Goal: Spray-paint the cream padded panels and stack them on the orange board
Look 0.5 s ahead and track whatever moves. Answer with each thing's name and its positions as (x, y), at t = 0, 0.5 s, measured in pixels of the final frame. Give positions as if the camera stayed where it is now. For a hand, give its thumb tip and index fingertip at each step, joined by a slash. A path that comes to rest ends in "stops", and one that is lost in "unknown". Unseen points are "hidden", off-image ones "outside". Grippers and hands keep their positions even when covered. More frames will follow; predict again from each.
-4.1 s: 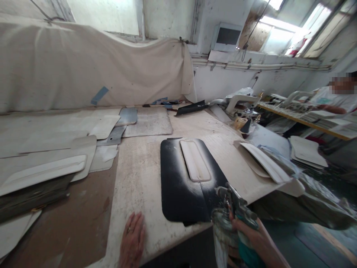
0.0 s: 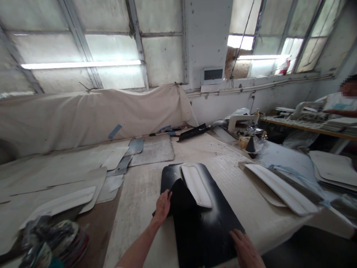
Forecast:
black masking sheet with cutout: (201, 216) (182, 185)
left hand: (168, 191)/(169, 191) (155, 164)/(156, 166)
right hand: (242, 248)/(229, 232) (203, 201)/(205, 193)

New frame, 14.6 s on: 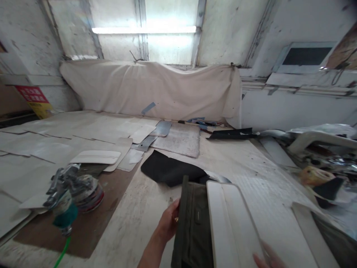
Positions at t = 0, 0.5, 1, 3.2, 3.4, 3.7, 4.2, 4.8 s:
black masking sheet with cutout: (176, 171) (176, 171) (182, 169) (190, 162) (189, 160) (188, 158) (204, 211) (195, 225)
cream padded panel on olive fabric: (223, 223) hidden hidden (212, 208) (209, 208) (215, 210) stops
left hand: (181, 201)/(190, 203) (163, 188)/(162, 189) (160, 163)/(161, 165) (169, 147)/(169, 147) (168, 146)/(167, 143) (172, 147)/(169, 141) (179, 212)/(181, 213) (172, 250)/(176, 228)

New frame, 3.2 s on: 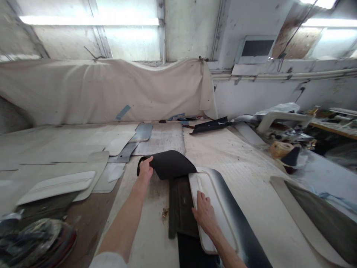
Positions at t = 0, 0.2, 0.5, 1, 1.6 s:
black masking sheet with cutout: (177, 166) (175, 164) (174, 163) (201, 224) (194, 242)
left hand: (151, 155)/(151, 155) (150, 153)/(148, 151) (154, 154)/(150, 148) (174, 232)/(177, 233) outside/(174, 250)
right hand: (196, 205)/(197, 193) (204, 203)/(201, 196) (219, 201)/(214, 199) unknown

